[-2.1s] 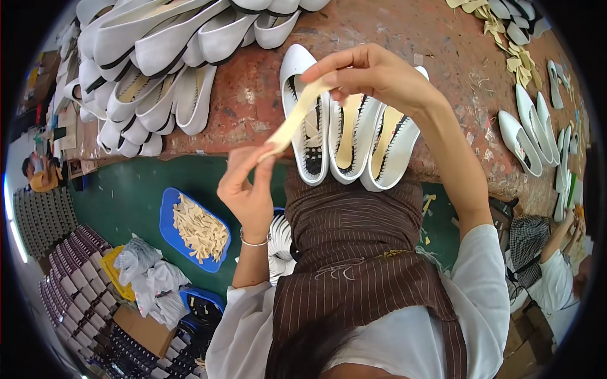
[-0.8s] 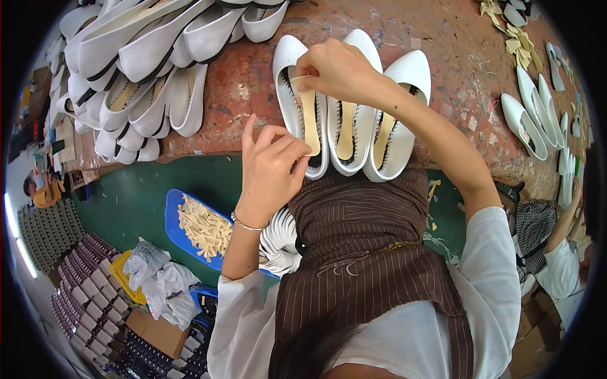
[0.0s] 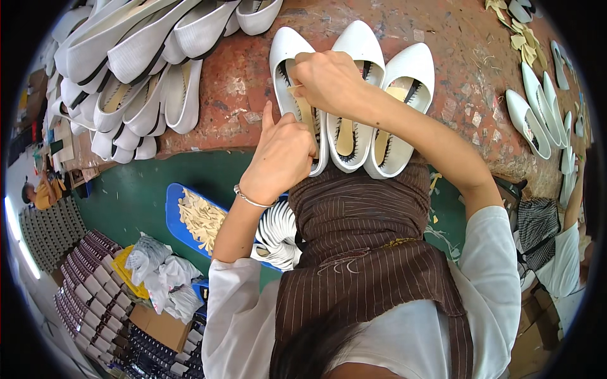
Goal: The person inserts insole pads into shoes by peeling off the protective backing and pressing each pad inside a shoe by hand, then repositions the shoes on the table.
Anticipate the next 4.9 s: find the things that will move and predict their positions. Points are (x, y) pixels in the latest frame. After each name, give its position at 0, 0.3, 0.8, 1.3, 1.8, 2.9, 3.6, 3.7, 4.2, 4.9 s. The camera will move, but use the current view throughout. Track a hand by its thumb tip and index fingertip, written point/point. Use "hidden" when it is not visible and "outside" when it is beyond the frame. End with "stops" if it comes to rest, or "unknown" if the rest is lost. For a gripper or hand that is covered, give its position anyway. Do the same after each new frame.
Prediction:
three white pointed flat shoes: (353, 104) (353, 104) (353, 104) (353, 104) (353, 104) (370, 105) outside outside outside outside
beige insole pad: (306, 114) (305, 112) (302, 109) (303, 100) (304, 91) hidden hidden hidden hidden hidden
left hand: (300, 156)/(306, 157) (300, 155)/(301, 156) (308, 156)/(303, 155) (310, 155)/(307, 151) (362, 148)/(341, 131) (297, 144)/(287, 128) outside outside outside (270, 16)/(262, 12)
right hand: (302, 90)/(305, 79) (307, 87)/(306, 82) (301, 89)/(297, 80) (307, 111)/(305, 95) (386, 96)/(389, 92) (438, 110)/(442, 109) (501, 124)/(508, 120) (532, 135)/(542, 128) (544, 150)/(549, 152) (554, 152)/(560, 152)

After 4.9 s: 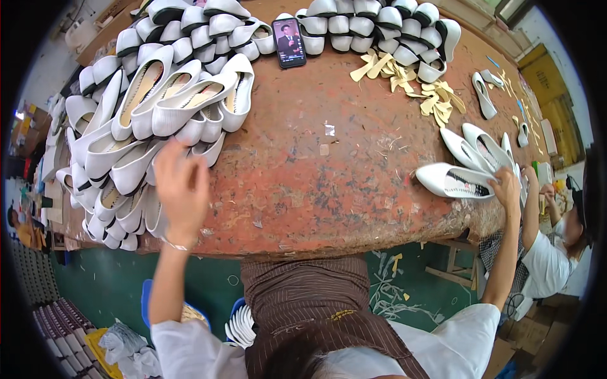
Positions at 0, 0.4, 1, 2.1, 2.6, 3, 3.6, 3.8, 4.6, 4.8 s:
three white pointed flat shoes: (469, 159) (351, 142) (277, 213) stops
bunch of beige insole pads: (400, 76) (400, 76) (400, 76) (383, 144) (387, 146) (390, 155) stops
beige insole pad: hidden hidden hidden hidden hidden (409, 143) (303, 212) (303, 205) (323, 215) (323, 230)
left hand: (204, 165)/(200, 163) (286, 219)/(266, 191) (234, 230)/(217, 212) (297, 239)/(288, 235) (293, 247)/(284, 245) (288, 238)/(279, 230) (276, 210)/(277, 206) (276, 211)/(275, 205) (296, 251)/(303, 247) (303, 263)/(316, 257)
right hand: (490, 181)/(496, 177) (377, 179)/(382, 180) (377, 106)/(385, 84) (398, 168)/(392, 163) (394, 156)/(393, 150) (399, 151)/(392, 146) (327, 215)/(320, 204) (337, 200)/(332, 185) (350, 190)/(337, 186) (334, 204)/(327, 200)

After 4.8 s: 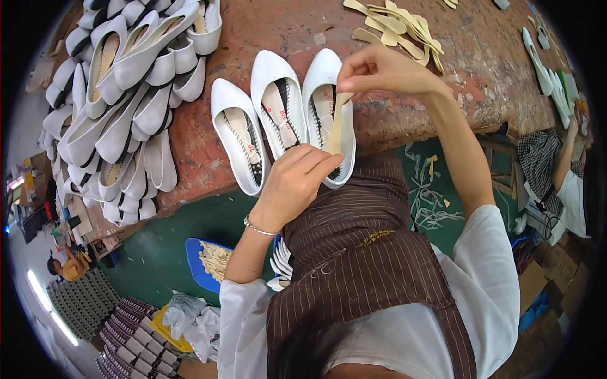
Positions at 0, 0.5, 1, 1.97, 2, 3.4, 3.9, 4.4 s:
beige insole pad: (337, 123) (329, 126) (325, 124) (324, 134) stops
left hand: (323, 170)/(336, 159) (329, 168)/(331, 169) (326, 165)/(328, 171) (354, 178)/(331, 180) (357, 179)/(333, 181) (285, 164)/(289, 159) (287, 158)/(287, 155) (291, 162)/(294, 162)
right hand: (343, 89)/(334, 88) (327, 105)/(328, 100) (323, 109)/(322, 104) (350, 101)/(352, 89) (366, 85)/(369, 74) (288, 97)/(279, 92) (280, 91)/(281, 85) (280, 104)/(279, 99)

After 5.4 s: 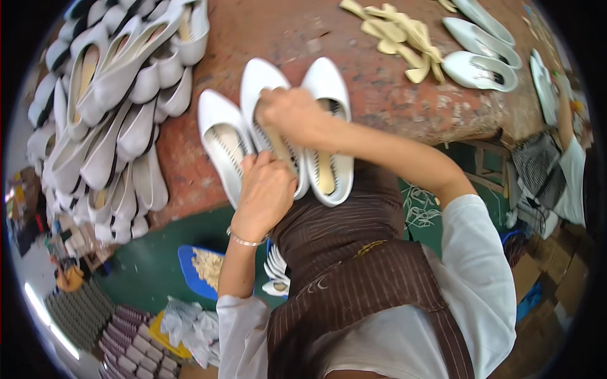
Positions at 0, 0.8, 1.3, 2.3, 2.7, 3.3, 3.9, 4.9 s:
beige insole pad: (324, 166) (324, 166) (324, 166) (324, 166) (324, 166) (324, 166) (324, 166) (314, 157)
beige insole pad: (280, 147) (275, 145) (275, 145) (275, 145) (275, 145) (275, 145) (275, 145) (267, 130)
beige insole pad: hidden hidden (349, 9) (245, 175) (244, 178) (246, 164) (237, 157) (235, 156)
left hand: (292, 182)/(289, 183) (284, 172)/(284, 167) (269, 172)/(264, 161) (221, 202)/(212, 192) (259, 212)/(246, 209) (278, 206)/(261, 196) (280, 201)/(259, 186) (295, 172)/(283, 169)
right hand: (270, 122)/(270, 115) (371, 29)/(375, 23) (356, 15)/(356, 17) (241, 175)/(240, 169) (248, 177)/(246, 169) (239, 146)/(240, 137) (235, 139)/(232, 131) (500, 70)/(500, 59)

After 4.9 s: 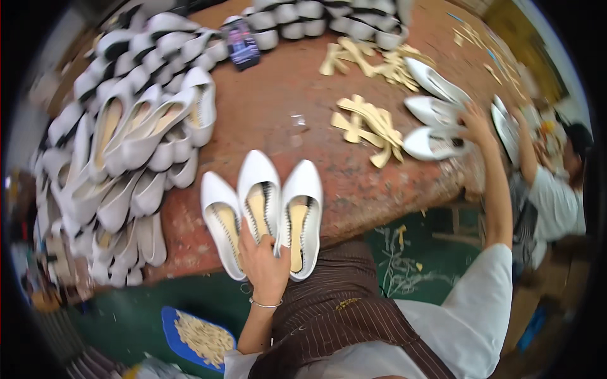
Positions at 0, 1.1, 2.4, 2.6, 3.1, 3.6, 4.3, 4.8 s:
three white pointed flat shoes: (261, 213) (55, 116) (66, 149) stops
three white pointed flat shoes: (438, 112) (432, 98) (267, 199) stops
beige insole pad: hidden hidden hidden (357, 121) (325, 200) (309, 222) (301, 240) (312, 233)
left hand: (281, 247)/(271, 244) (36, 134)/(38, 132) (226, 244)/(209, 214) (228, 240)/(208, 219) (325, 234)/(321, 218) (302, 249)/(306, 244) (308, 250)/(310, 246) (305, 254)/(316, 255)
right hand: (462, 133)/(462, 122) (480, 123)/(487, 116) (359, 130)/(368, 133) (356, 127)/(363, 129) (325, 220)/(317, 192) (325, 187)/(319, 188) (332, 229)/(317, 221) (325, 217)/(310, 182)

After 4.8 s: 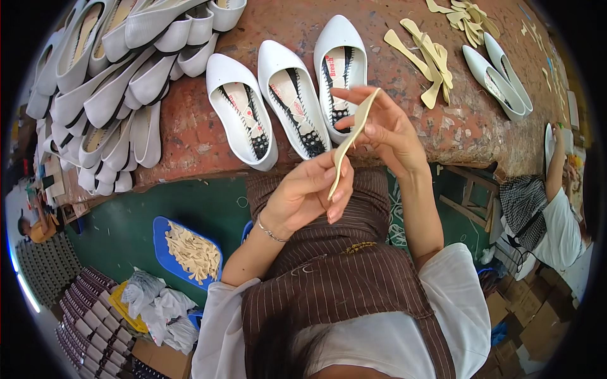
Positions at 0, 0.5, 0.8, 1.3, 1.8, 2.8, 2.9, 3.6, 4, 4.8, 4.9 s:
beige insole pad: (351, 137) (367, 125) (364, 79) (346, 90) (343, 83) (334, 77) stops
beige insole pad: hidden hidden hidden hidden hidden hidden hidden (361, 61) (297, 129) (295, 124) (297, 123)
left hand: (330, 165)/(344, 170) (348, 149)/(367, 161) (321, 151)/(323, 144) (353, 157)/(347, 132) (356, 157)/(348, 138) (354, 154)/(354, 128) (354, 157)/(356, 128) (295, 166)/(290, 155) (269, 171)/(271, 161) (320, 171)/(307, 166) (320, 171)/(307, 167)
right hand: (364, 126)/(351, 84) (363, 138)/(357, 124) (356, 91)/(354, 79) (346, 107)/(342, 98) (343, 74)/(343, 71) (387, 54)/(385, 51) (395, 56)/(396, 52) (356, 86)/(350, 74) (302, 136)/(306, 123) (292, 101)/(291, 92) (290, 101)/(288, 89)

